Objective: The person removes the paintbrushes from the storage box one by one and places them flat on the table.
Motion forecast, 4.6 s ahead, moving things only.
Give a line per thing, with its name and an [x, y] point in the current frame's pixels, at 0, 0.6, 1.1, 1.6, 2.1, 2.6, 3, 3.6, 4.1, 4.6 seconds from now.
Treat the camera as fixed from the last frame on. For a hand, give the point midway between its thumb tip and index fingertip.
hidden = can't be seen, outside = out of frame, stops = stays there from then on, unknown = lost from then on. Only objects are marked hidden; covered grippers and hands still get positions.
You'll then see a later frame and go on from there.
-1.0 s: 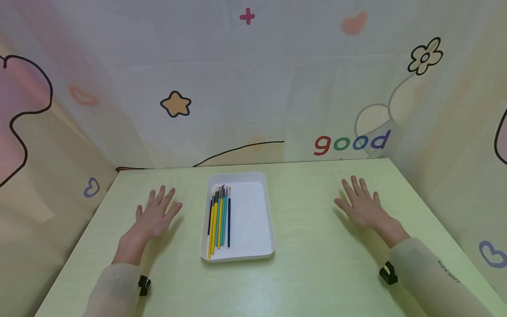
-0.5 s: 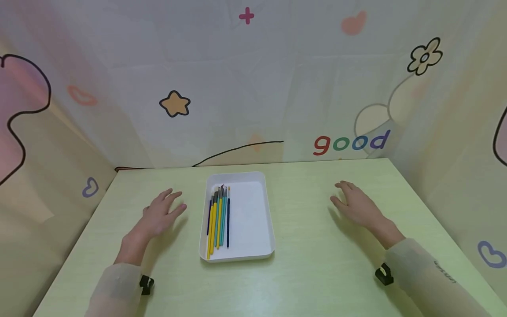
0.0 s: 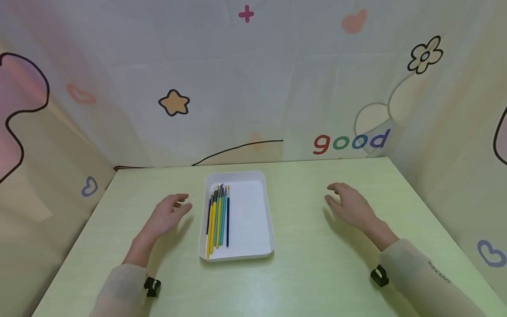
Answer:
white plastic tray: [237, 216] [237, 216] [237, 216] [237, 216] [239, 215] [246, 214] stops
left hand: [196, 197] [207, 204] [212, 207] [211, 208] [214, 208] [218, 207] stops
right hand: [325, 190] [312, 194] [299, 194] [287, 195] [274, 194] [261, 201] [251, 204] [245, 204] [240, 204] [233, 204]

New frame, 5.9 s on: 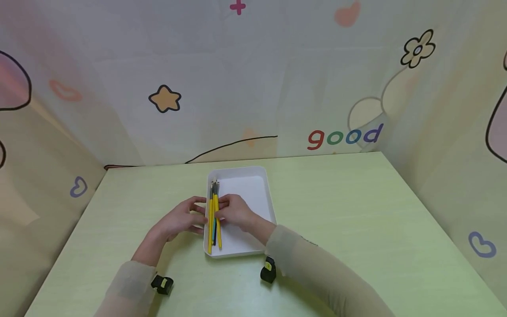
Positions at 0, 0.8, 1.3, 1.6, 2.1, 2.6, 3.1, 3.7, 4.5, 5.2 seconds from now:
thick yellow paintbrush: [218, 215] [228, 215] [236, 212] [241, 212] [256, 208] [269, 204] [279, 204] [279, 208] [274, 213] [275, 212]
right hand: [221, 206] [231, 202] [238, 201] [243, 201] [257, 197] [269, 193] [278, 194] [278, 200] [279, 201] [274, 201]

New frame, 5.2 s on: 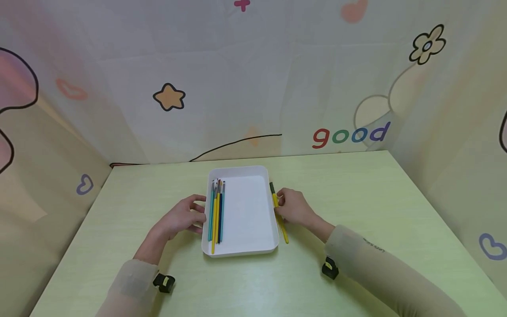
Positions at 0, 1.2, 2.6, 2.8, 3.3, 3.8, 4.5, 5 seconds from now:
thin dark blue paintbrush: [219, 212] [219, 212] [219, 212] [217, 211] [215, 209] [217, 211] [228, 209] [235, 209]
right hand: [278, 200] [257, 195] [228, 205] [226, 205] [220, 207] [222, 208] [231, 205] [238, 206]

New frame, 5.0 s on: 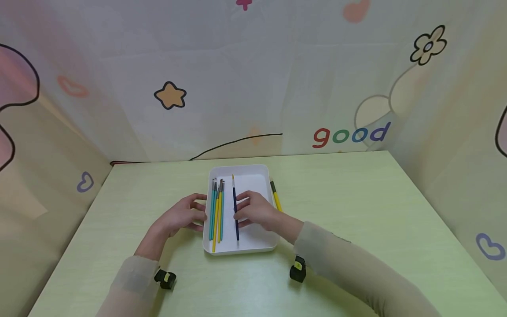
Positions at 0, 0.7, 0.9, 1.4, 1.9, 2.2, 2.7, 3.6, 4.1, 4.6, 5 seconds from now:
thin dark blue paintbrush: [235, 208] [251, 205] [258, 204] [270, 200] [287, 199] [290, 200] stops
right hand: [239, 204] [253, 203] [259, 202] [272, 197] [286, 196] [289, 197] [289, 200] [290, 198] [284, 189] [265, 195] [249, 203]

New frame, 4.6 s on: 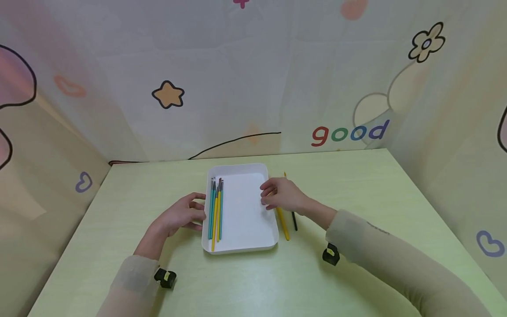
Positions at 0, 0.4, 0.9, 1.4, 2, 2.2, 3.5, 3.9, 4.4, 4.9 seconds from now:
yellow paintbrush with brown bristles: [219, 210] [219, 210] [219, 210] [219, 210] [219, 210] [218, 210] [218, 209] [222, 205] [239, 199] [259, 191]
right hand: [263, 193] [248, 202] [233, 208] [226, 209] [223, 211] [221, 217] [222, 211] [226, 206] [243, 201] [262, 195]

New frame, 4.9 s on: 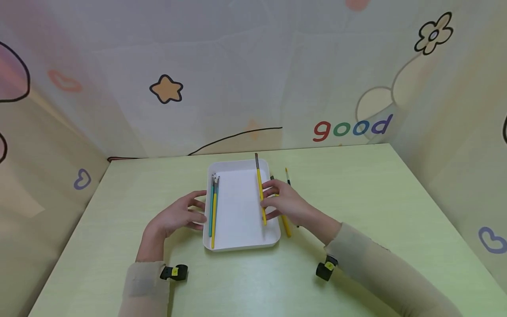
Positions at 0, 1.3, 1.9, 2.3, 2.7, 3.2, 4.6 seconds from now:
thick yellow paintbrush: [284, 218] [284, 218] [284, 218] [284, 218] [284, 218] [279, 205] [282, 201]
yellow paintbrush with brown bristles: [261, 189] [303, 193] [305, 196] [304, 196] [299, 189] stops
right hand: [263, 192] [302, 196] [304, 199] [304, 199] [297, 198] [282, 202] [277, 186]

